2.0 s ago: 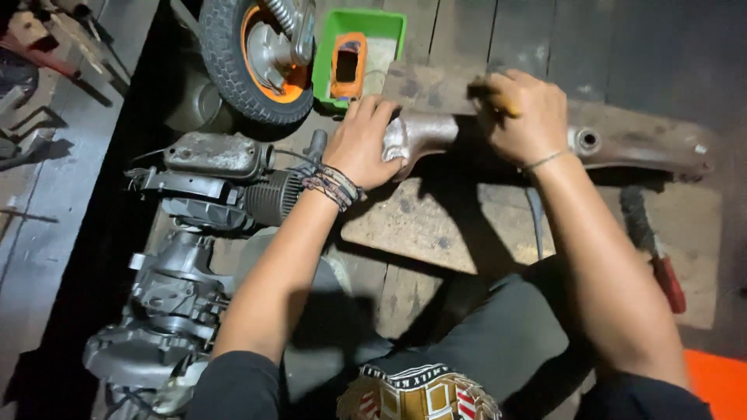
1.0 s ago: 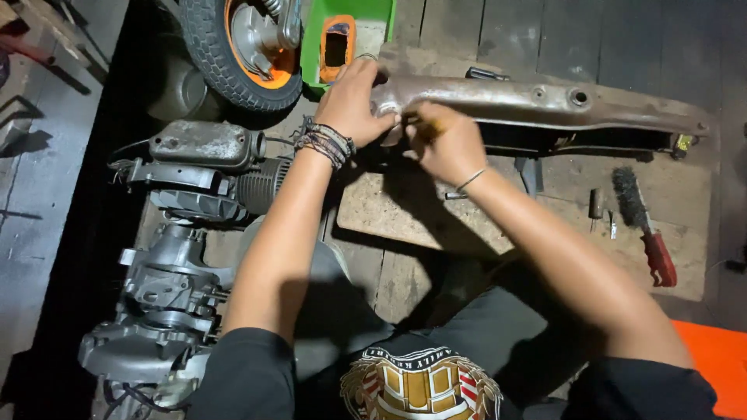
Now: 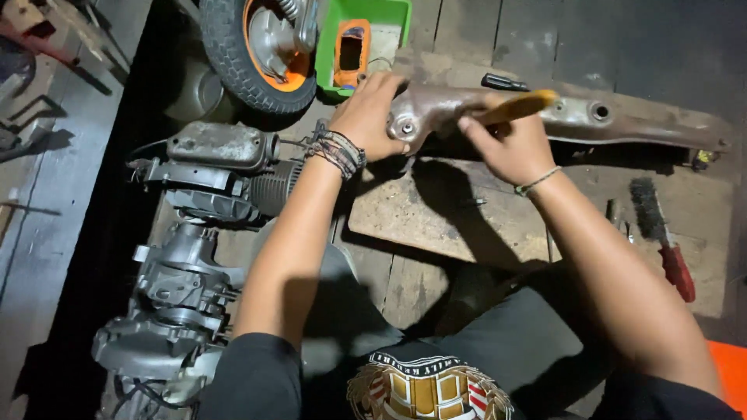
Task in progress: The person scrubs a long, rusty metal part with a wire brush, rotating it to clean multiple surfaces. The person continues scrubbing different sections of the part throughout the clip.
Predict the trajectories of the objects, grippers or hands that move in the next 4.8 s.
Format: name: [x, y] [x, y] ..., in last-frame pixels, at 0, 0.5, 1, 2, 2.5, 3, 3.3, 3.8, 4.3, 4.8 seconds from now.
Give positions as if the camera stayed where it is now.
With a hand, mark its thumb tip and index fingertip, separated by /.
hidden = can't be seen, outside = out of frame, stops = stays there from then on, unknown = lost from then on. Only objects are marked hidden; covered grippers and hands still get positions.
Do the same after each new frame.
long rusty metal fork: [558, 119] [557, 118] [551, 116] [531, 109] [536, 114] [526, 114] [521, 115] [533, 116] stops
yellow-handled brush: [496, 114] [476, 109] [482, 68] [481, 63] [462, 99] [389, 162] [432, 115] [479, 79] [369, 198] [397, 197]
left hand: [407, 150]/[406, 78] [409, 147]/[407, 77] [406, 150]/[405, 74] [373, 69]/[381, 52] [372, 66]/[381, 53] [358, 57]/[381, 52] stops
right hand: [463, 119]/[461, 112] [440, 108]/[433, 96] [451, 95]/[452, 105] [435, 76]/[433, 82] [417, 96]/[418, 93] [373, 150]/[377, 144] [389, 116]/[394, 104] [435, 97]/[435, 90] [382, 188]/[370, 181] [394, 164]/[380, 155]

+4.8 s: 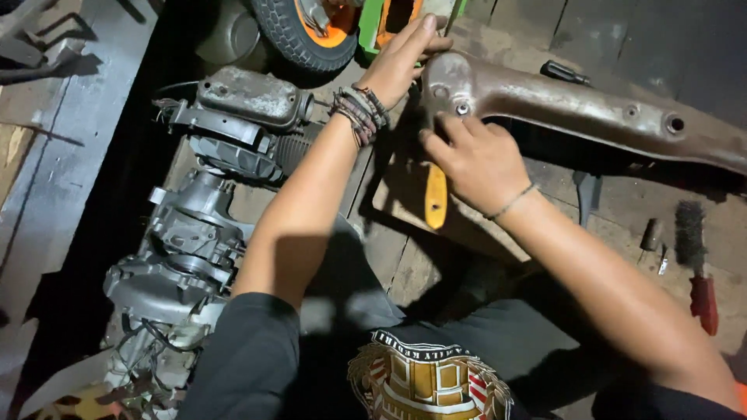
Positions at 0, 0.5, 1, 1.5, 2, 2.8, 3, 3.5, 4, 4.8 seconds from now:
long rusty metal fork: [607, 117] [612, 116] [612, 117] [625, 115] [621, 117] [619, 118] [622, 114] [625, 120] [624, 123] [627, 138]
yellow-handled brush: [438, 181] [402, 174] [550, 56] [480, 22] [380, 3] [392, 1] outside [374, 10] [355, 52] [353, 35]
left hand: [428, 24]/[448, 18] [423, 20]/[447, 17] [448, 72]/[452, 36] [464, 77]/[454, 64] [400, 29]/[383, 42] [406, 11]/[401, 10] [422, 28]/[402, 52] [409, 31]/[402, 39] [384, 58]/[386, 68] [393, 44]/[389, 60]
right hand: [441, 145]/[428, 134] [415, 152]/[396, 133] [497, 60]/[513, 46] [461, 69]/[486, 29] [509, 87]/[530, 72] [510, 87]/[529, 68] [510, 86]/[532, 71] [510, 85]/[531, 71] [511, 88]/[532, 74] [497, 140]/[532, 86]

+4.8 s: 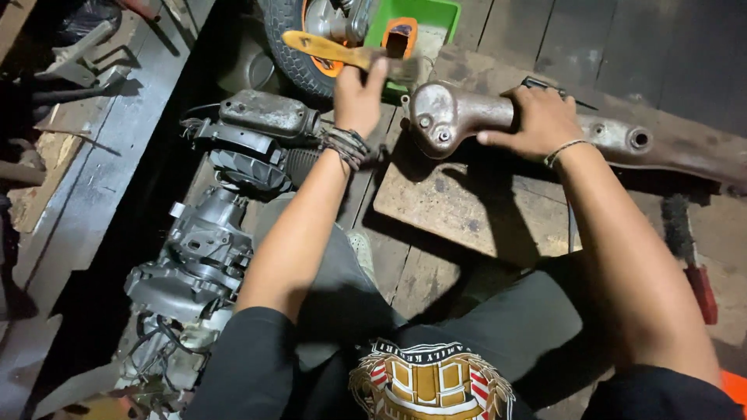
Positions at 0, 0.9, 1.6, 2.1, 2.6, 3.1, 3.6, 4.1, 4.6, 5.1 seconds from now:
long rusty metal fork: [591, 133] [589, 153] [574, 157] [570, 161] [579, 135] [566, 141] [578, 144] stops
yellow-handled brush: [350, 55] [418, 57] [380, 62] [382, 63] [400, 40] [399, 48] [383, 41] [375, 43] [381, 41] [384, 54]
gray tapered metal piece: [571, 222] [571, 222] [571, 222] hidden hidden hidden hidden [573, 198] [630, 224] hidden
left hand: [383, 60]/[381, 75] [438, 68]/[436, 69] [405, 67]/[399, 88] [412, 68]/[409, 67] [418, 41]/[413, 46] [417, 48]/[415, 46] [406, 44]/[402, 55] [401, 49]/[388, 44] [407, 47]/[398, 45] [416, 54]/[403, 57]
right hand: [477, 140]/[506, 96] [488, 156]/[508, 116] [549, 190]/[570, 130] [555, 187]/[581, 145] [561, 160]/[592, 122] [545, 171]/[580, 131] [606, 154]/[643, 135] [558, 223]/[578, 238] [623, 262]/[641, 270] [602, 180]/[635, 150]

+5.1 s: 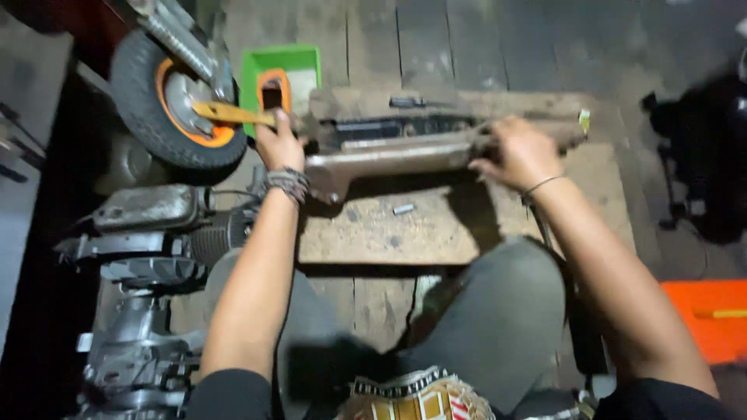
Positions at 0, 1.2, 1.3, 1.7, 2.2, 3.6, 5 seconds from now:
long rusty metal fork: [455, 142] [456, 160] [456, 164] [447, 162] [440, 167] [432, 166] [437, 160]
yellow-handled brush: [251, 117] [287, 169] [283, 167] [244, 143] [331, 152] [318, 163] [349, 172]
left hand: [281, 108]/[272, 113] [299, 171]/[300, 182] [303, 170]/[300, 179] [270, 146]/[268, 163] [336, 187]/[324, 159] [230, 144]/[210, 130] [285, 207]/[281, 199]
right hand: [478, 166]/[492, 133] [418, 209]/[417, 169] [417, 192]/[417, 174] [401, 187]/[419, 158] [331, 160]/[326, 158] [324, 175]/[330, 163] [336, 189]/[336, 184]

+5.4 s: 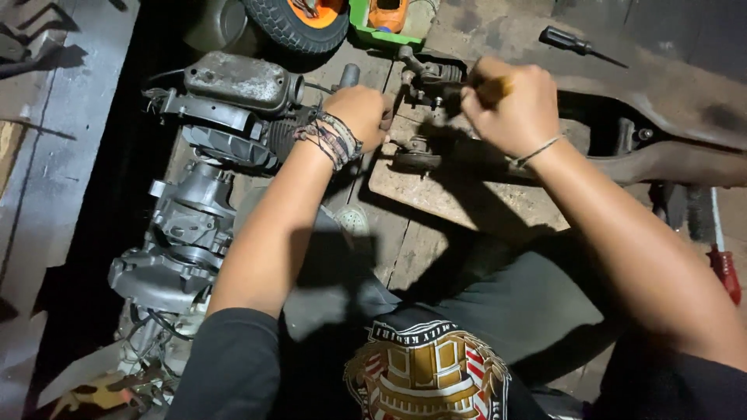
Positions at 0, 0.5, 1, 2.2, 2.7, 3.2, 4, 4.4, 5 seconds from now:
long rusty metal fork: [589, 138] [600, 135] [603, 141] [625, 143] [611, 143] [617, 139] [627, 144] stops
yellow-handled brush: [484, 93] [527, 75] [576, 130] [678, 106] [671, 101] [644, 107] [726, 96] [666, 107] [723, 92]
left hand: [384, 136]/[376, 125] [400, 133]/[398, 123] [432, 117]/[435, 106] [481, 100]/[472, 74] [481, 97]/[465, 77] [482, 110]/[476, 82] [489, 98]/[490, 71] [485, 99]/[477, 76] [488, 97]/[483, 71]
right hand: [469, 89]/[479, 92] [500, 89]/[499, 91] [542, 142]/[537, 133] [645, 102]/[652, 110] [662, 105]/[674, 115] [621, 102]/[623, 101] [684, 106]/[691, 126] [631, 100]/[651, 108] [684, 78]/[680, 113]

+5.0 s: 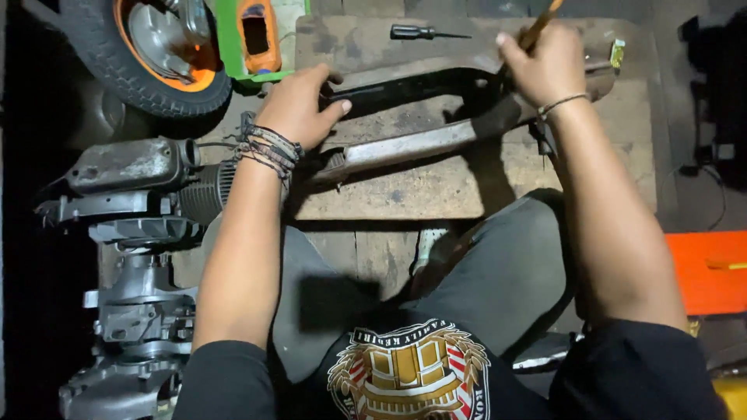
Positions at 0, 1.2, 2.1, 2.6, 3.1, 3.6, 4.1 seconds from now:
long rusty metal fork: [473, 99] [453, 108] stops
yellow-handled brush: [531, 35] [448, 62] [317, 90] [313, 137] [317, 133] [343, 106] [350, 95]
left hand: [347, 102]/[336, 82] [292, 102]/[272, 80] [253, 98]/[247, 81] [222, 92]/[222, 76] [231, 95]/[228, 76] [238, 98]/[230, 85] [251, 100]/[240, 76]
right hand: [499, 34]/[511, 62] [446, 80]/[455, 58] [315, 100]/[305, 91] [312, 145]/[316, 140] [315, 140]/[309, 131] [338, 113]/[337, 115] [334, 106]/[351, 110]

